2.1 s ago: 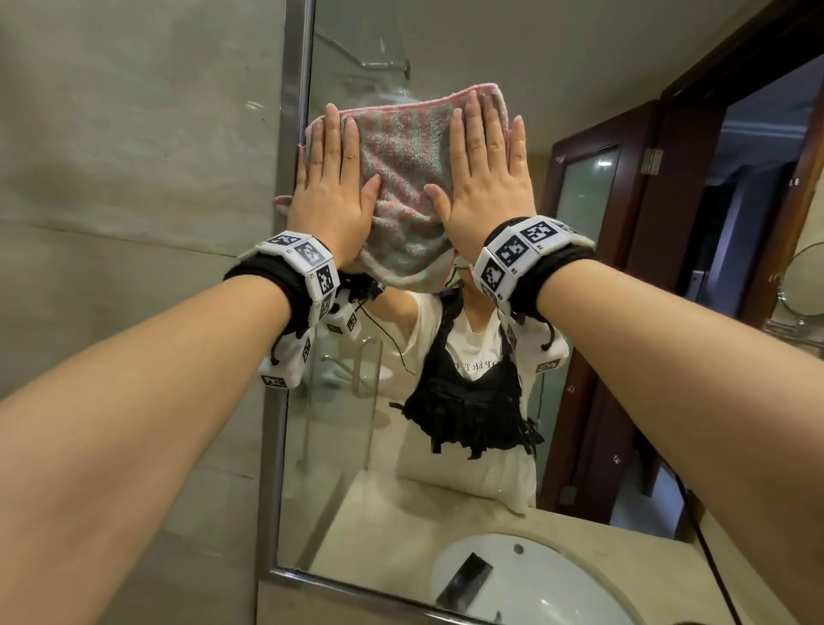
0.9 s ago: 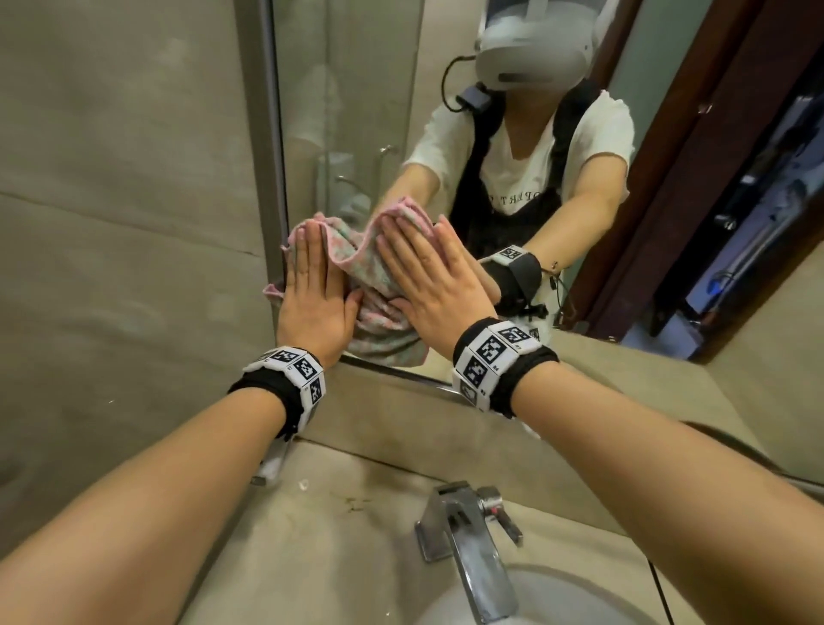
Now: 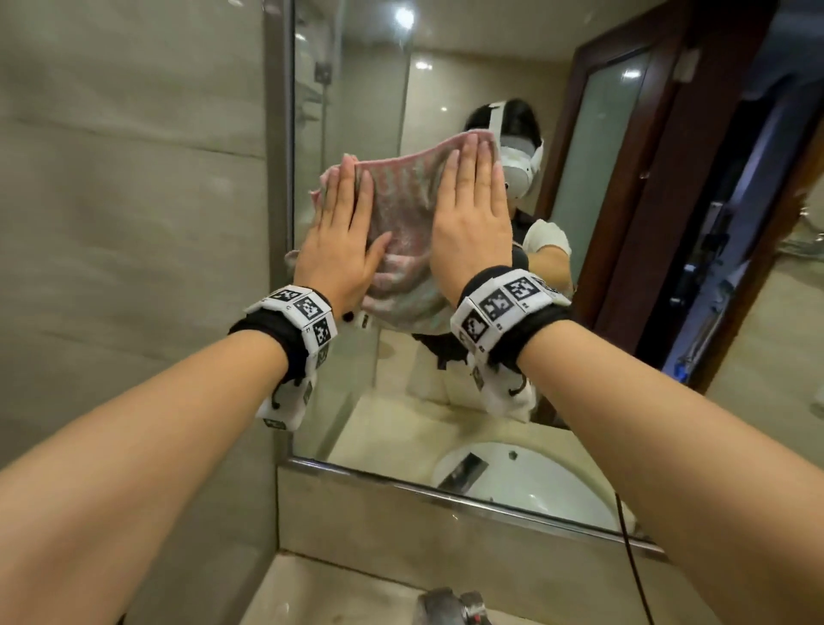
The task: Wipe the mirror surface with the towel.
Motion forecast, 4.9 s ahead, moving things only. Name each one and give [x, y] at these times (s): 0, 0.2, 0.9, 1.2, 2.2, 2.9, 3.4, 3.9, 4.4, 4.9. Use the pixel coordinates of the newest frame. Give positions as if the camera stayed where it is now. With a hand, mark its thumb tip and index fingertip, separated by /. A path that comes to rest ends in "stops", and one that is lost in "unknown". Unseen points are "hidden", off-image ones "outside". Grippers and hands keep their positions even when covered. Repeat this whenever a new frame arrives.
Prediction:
pink and grey striped towel: [404, 229] [392, 234] [390, 261] [393, 263] [388, 209] [443, 194] [509, 194] [454, 190] [377, 124] [368, 262]
left hand: [390, 233]/[360, 170] [382, 229]/[363, 168] [312, 217]/[292, 167] [301, 213]/[287, 164] [283, 232]/[288, 171] [285, 230]/[287, 171] [289, 226]/[285, 171] [291, 216]/[284, 164] [285, 207]/[277, 152] [282, 212]/[277, 160]
right hand: [447, 203]/[457, 143] [419, 195]/[460, 128] [403, 208]/[446, 138] [402, 204]/[438, 130] [368, 152]/[343, 77] [451, 158]/[450, 63] [497, 140]/[545, 52] [431, 136]/[421, 48] [360, 77]/outside [347, 215]/[310, 151]

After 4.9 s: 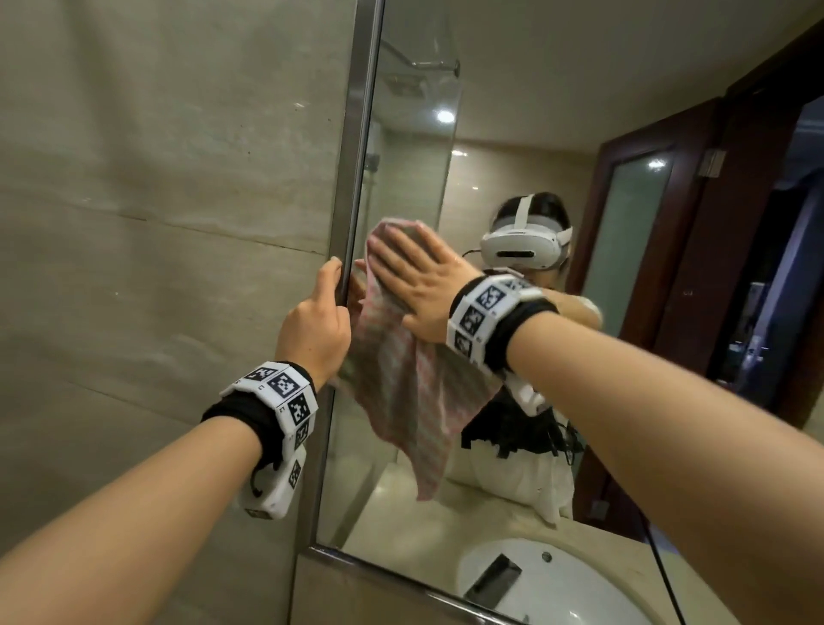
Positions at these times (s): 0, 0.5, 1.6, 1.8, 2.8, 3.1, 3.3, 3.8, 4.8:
pink and grey striped towel: [412, 354] [485, 215] [490, 298] [482, 333] [414, 494] [460, 442] [512, 399] [522, 448] [392, 227]
left hand: [338, 307]/[338, 260] [367, 301]/[344, 259] [379, 310]/[356, 270] [368, 306]/[350, 274] [344, 413]/[345, 374] [343, 401]/[335, 363] [341, 385]/[336, 360] [338, 387]/[334, 366] [333, 390]/[335, 353]
right hand: [396, 310]/[367, 253] [495, 171]/[488, 90] [483, 238]/[486, 178] [470, 283]/[480, 219] [403, 463]/[382, 418] [448, 401]/[428, 357] [504, 348]/[490, 298] [518, 406]/[511, 353] [380, 172]/[366, 123]

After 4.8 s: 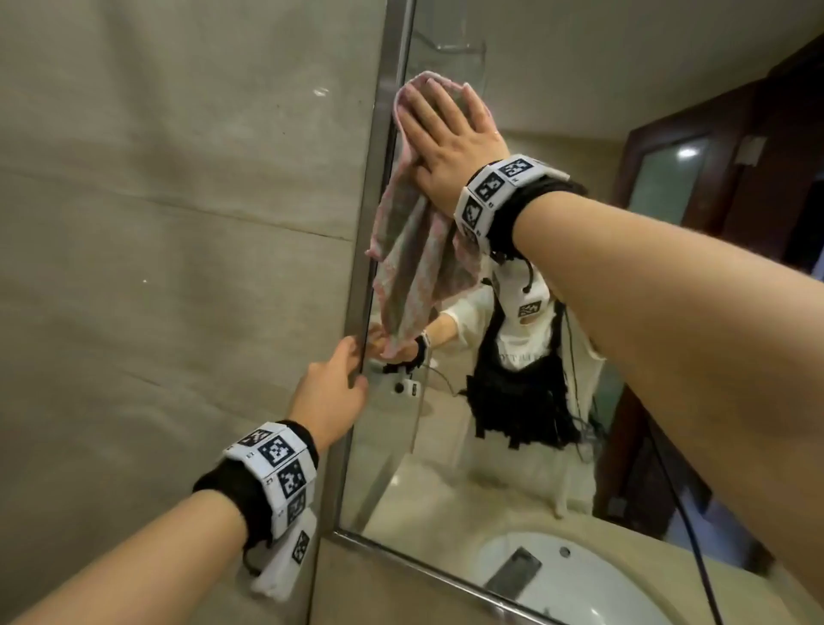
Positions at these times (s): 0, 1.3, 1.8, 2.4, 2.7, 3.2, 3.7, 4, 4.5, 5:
pink and grey striped towel: [421, 213] [485, 182] [424, 325] [388, 522] [381, 552] [443, 585] [606, 491] [681, 577] outside outside
left hand: [359, 377]/[361, 340] [368, 362]/[367, 313] [363, 344]/[367, 300] [363, 395]/[364, 339] [345, 471]/[347, 422] [355, 506]/[361, 457] [504, 461]/[509, 409] [545, 499]/[553, 444] outside/[594, 582] outside
right hand: [411, 155]/[397, 105] [479, 125]/[492, 50] [403, 281]/[389, 227] [385, 506]/[367, 456] [373, 570]/[357, 519] [422, 615]/[396, 527] [610, 456]/[592, 400] [681, 542]/[663, 476] outside outside

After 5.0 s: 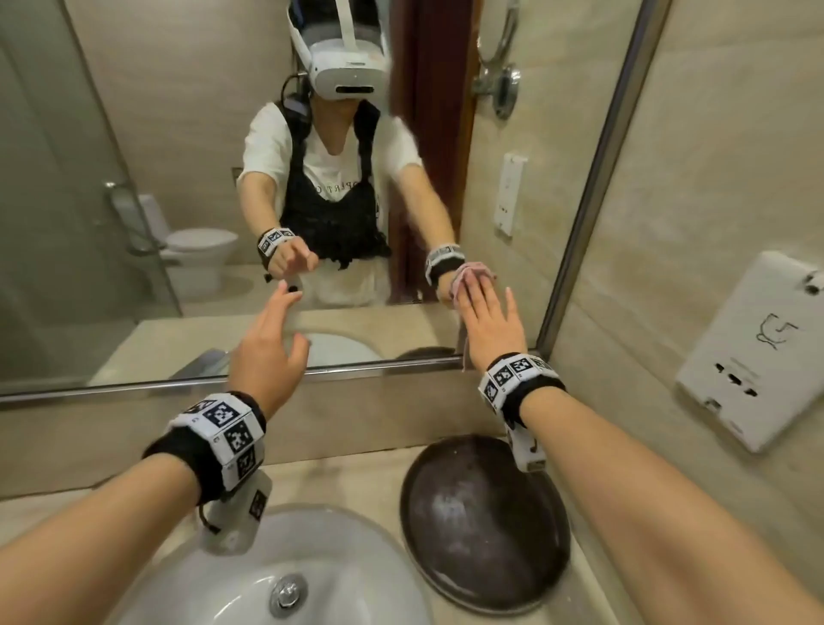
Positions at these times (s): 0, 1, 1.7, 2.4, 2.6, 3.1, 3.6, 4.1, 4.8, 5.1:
pink and grey striped towel: [469, 303] [489, 92] [496, 73] [519, 172] [525, 171] [544, 14] [463, 137] outside [496, 53] [508, 159]
left hand: [300, 332]/[300, 294] [319, 169]/[318, 117] [301, 87]/[294, 27] [327, 151]/[321, 102] [340, 147]/[335, 96] [316, 113]/[314, 61] [339, 105]/[340, 49] [347, 79]/[351, 20] [312, 93]/[312, 42] [326, 147]/[322, 101]
right hand: [470, 334]/[461, 278] [486, 11]/outside outside [525, 91]/[601, 58] [527, 87]/[606, 46] outside [433, 75]/outside outside outside [524, 70]/[577, 52]

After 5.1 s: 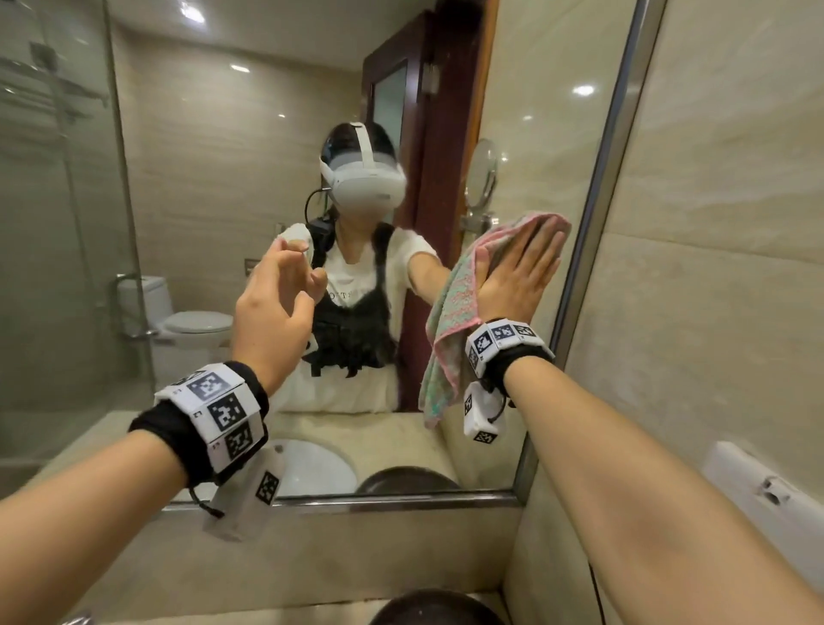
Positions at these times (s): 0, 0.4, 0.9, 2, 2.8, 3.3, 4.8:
pink and grey striped towel: [476, 307] [465, 408] [440, 442] [265, 463] outside outside outside
left hand: [299, 293]/[301, 254] [296, 358]/[287, 307] [266, 424]/[260, 384] [2, 481]/outside outside outside outside
right hand: [487, 240]/[537, 224] [474, 360]/[518, 352] [448, 396]/[494, 398] [238, 480]/[238, 424] outside outside [97, 179]/[108, 127]

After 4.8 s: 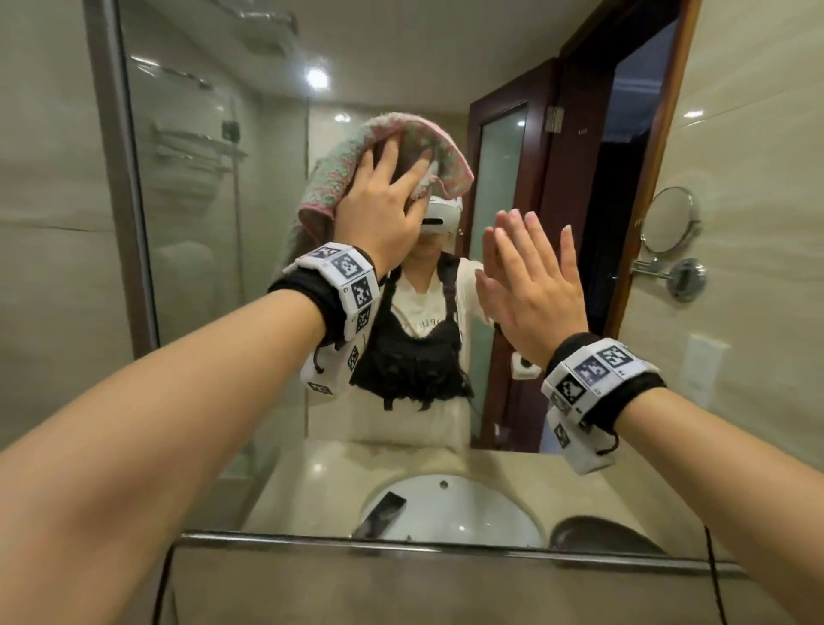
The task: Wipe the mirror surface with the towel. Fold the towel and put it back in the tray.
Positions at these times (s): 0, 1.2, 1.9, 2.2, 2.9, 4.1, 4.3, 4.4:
pink and grey striped towel: [380, 178] [256, 143] [164, 103] [185, 295] [338, 389] outside outside outside
left hand: [424, 187]/[426, 147] [284, 130]/[287, 91] [196, 96]/[197, 65] [205, 298]/[214, 270] [339, 405]/[353, 391] [814, 606]/[800, 605] outside/[809, 612] outside
right hand: [492, 270]/[504, 227] [406, 283]/[406, 240] [283, 161]/[284, 108] [292, 243]/[288, 195] [402, 434]/[391, 377] outside outside outside

